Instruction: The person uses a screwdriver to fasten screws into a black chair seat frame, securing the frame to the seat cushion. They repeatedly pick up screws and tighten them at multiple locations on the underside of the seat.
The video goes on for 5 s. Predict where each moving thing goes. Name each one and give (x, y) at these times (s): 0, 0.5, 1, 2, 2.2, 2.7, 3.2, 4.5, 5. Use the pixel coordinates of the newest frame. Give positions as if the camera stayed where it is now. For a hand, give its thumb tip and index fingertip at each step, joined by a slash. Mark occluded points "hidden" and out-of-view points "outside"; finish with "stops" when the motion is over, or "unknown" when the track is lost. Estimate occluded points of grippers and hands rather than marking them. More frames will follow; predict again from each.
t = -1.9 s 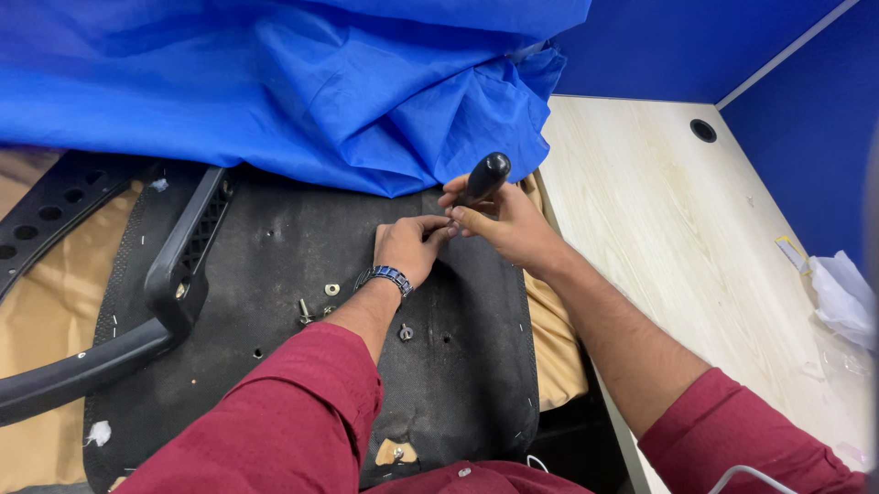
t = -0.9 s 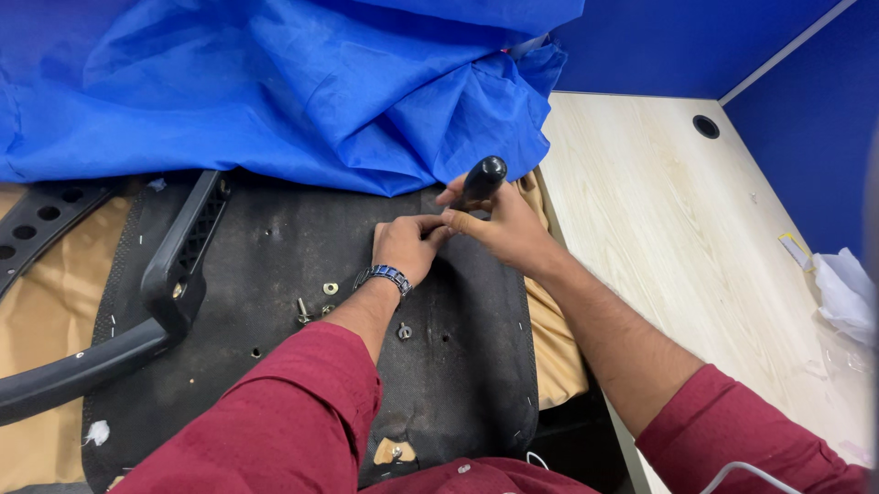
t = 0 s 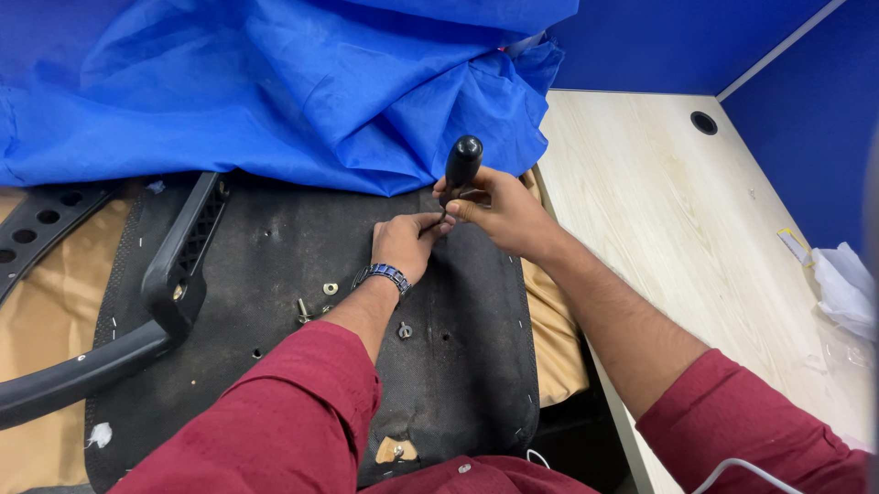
black-handled screwdriver: (460, 170) (466, 171) (465, 171) (451, 169) (451, 173) (471, 180) (469, 173) (470, 165) (401, 144)
left hand: (449, 222)/(449, 216) (449, 221)/(447, 216) (450, 221)/(444, 220) (447, 224)/(445, 217) (450, 228)/(443, 219) (451, 225)/(446, 214) (454, 224)/(445, 212) (451, 231)/(446, 217) (388, 228)/(391, 219)
right hand: (442, 207)/(437, 187) (442, 206)/(445, 189) (441, 208)/(447, 187) (441, 205)/(436, 178) (438, 209)/(436, 185) (443, 210)/(446, 197) (445, 204)/(449, 189) (447, 200)/(446, 194) (393, 167)/(391, 156)

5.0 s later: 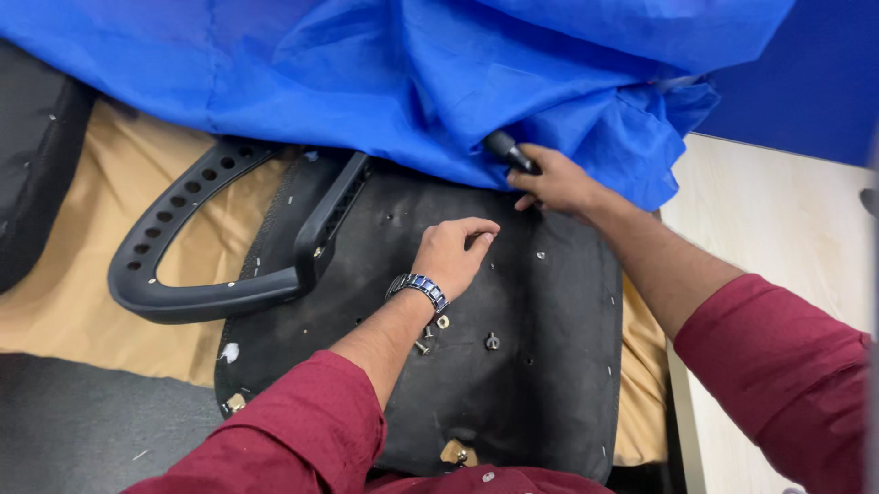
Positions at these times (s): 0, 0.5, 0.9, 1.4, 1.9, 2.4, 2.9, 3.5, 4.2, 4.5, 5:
black-handled screwdriver: (519, 159) (503, 132) (581, 24) (505, 80) (534, 18) (509, 103) (495, 168) (519, 261) (539, 254) (536, 240) (528, 243)
blue fabric sheet: (433, 75) (436, 73) (438, 36) (443, 58) (437, 37) (446, 56) (459, 86) stops
silver screw: (398, 291) (398, 291) (398, 291) (398, 291) (398, 291) (398, 291) (398, 291) (398, 291) (397, 315) (399, 317) (396, 307)
left hand: (489, 234)/(493, 227) (471, 235)/(478, 228) (471, 237)/(479, 230) (472, 235)/(480, 229) (470, 236)/(480, 229) (470, 237)/(478, 231) (457, 252)/(463, 246) (374, 298)/(380, 286) (396, 321)/(400, 311) (396, 319)/(398, 310) (399, 303)/(397, 300)
right hand: (506, 179)/(505, 168) (496, 153)/(512, 144) outside (488, 100)/(481, 62) (512, 9)/outside (498, 116)/(514, 64) (477, 177)/(486, 162) (505, 277)/(515, 262) (515, 263)/(519, 251) (516, 253)/(516, 243) (515, 257)/(518, 242)

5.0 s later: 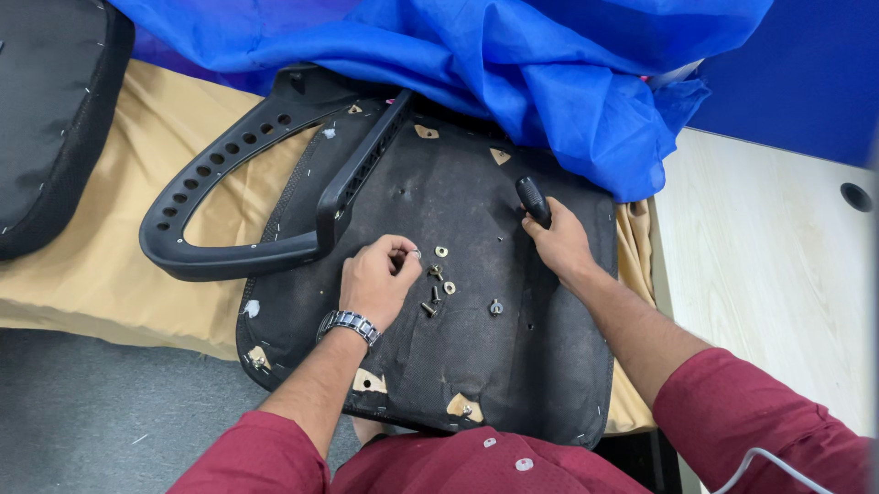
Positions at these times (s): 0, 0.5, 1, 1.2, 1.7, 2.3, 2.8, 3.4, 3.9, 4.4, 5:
black-handled screwdriver: (537, 209) (537, 211) (529, 223) (527, 224) (526, 221) (529, 161) (516, 154) (500, 135) (494, 113) (476, 118) (465, 131)
silver screw: (413, 255) (406, 250) (441, 257) stops
silver screw: (429, 309) (429, 309) (429, 309) (429, 309) (427, 303) (433, 213) (422, 191) stops
left hand: (415, 256)/(412, 255) (404, 247)/(408, 238) (407, 290)/(417, 281) (399, 303)/(406, 295) (427, 304)/(423, 301) (438, 211)/(437, 206) (432, 190)/(427, 183) (426, 195)/(428, 185) (427, 197)/(423, 188) (426, 193)/(426, 185) (436, 194)/(430, 184)
right hand: (524, 221)/(527, 208) (524, 225)/(526, 211) (520, 238)/(529, 217) (519, 238)/(527, 215) (520, 237)/(529, 213) (508, 164)/(505, 159) (494, 161)/(492, 154) (478, 143)/(475, 135) (469, 116)/(472, 109) (448, 123)/(453, 120) (436, 141)/(446, 139)

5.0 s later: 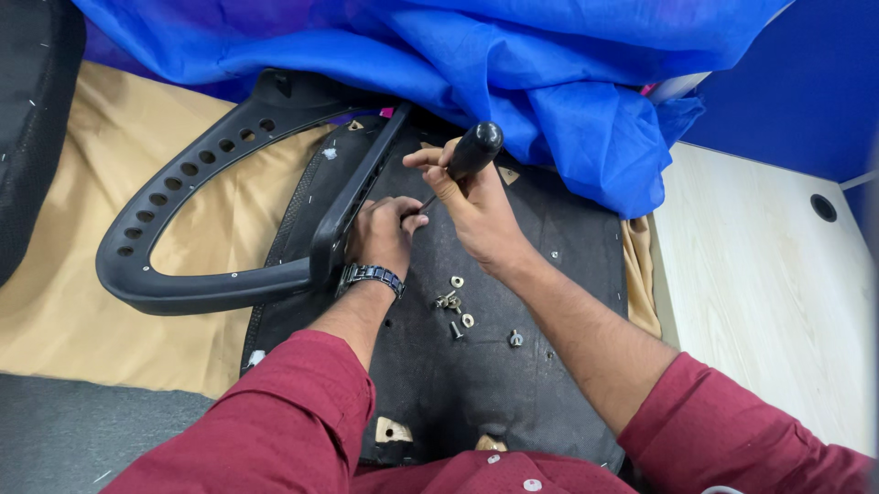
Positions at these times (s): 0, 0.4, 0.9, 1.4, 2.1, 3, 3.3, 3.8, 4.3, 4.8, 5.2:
black-handled screwdriver: (464, 159) (470, 148) (446, 140) (451, 140) (445, 131) (465, 157) (483, 166) (489, 164) (477, 166) (485, 167) (474, 155)
right hand: (432, 169)/(443, 166) (440, 159)/(441, 144) (420, 170)/(419, 159) (418, 176)/(434, 155) (415, 170)/(430, 147) (432, 186)/(442, 167) (441, 188)/(450, 175) (451, 187)/(453, 166) (441, 192)/(447, 178) (450, 192)/(456, 163) (438, 194)/(439, 172)

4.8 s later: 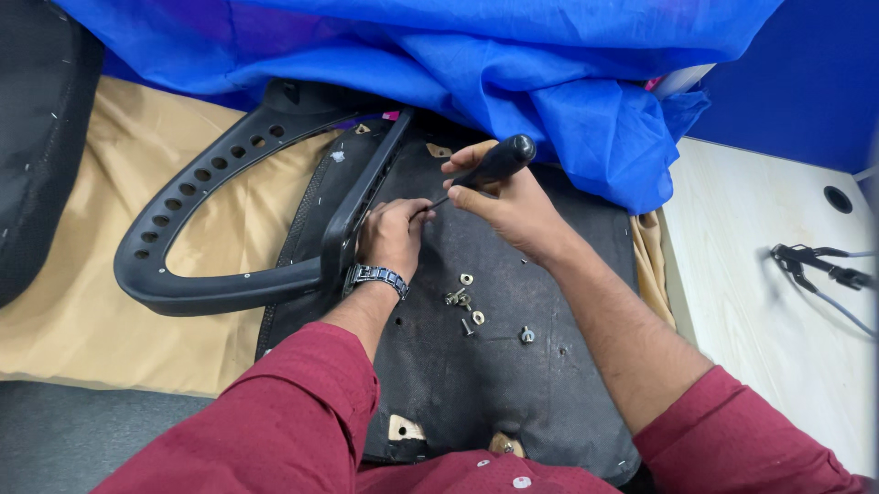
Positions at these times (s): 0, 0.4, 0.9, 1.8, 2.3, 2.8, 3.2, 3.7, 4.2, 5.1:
black-handled screwdriver: (488, 167) (476, 156) (484, 166) (473, 160) (477, 166) (480, 158) (477, 159) (477, 161) (467, 156) (472, 162)
right hand: (454, 194)/(459, 165) (442, 196)/(442, 175) (438, 188)/(446, 181) (439, 195)/(440, 175) (436, 197)/(448, 184) (438, 196)/(437, 180) (436, 193)/(441, 183) (435, 190)/(443, 180) (433, 194)/(429, 181) (432, 194)/(438, 182)

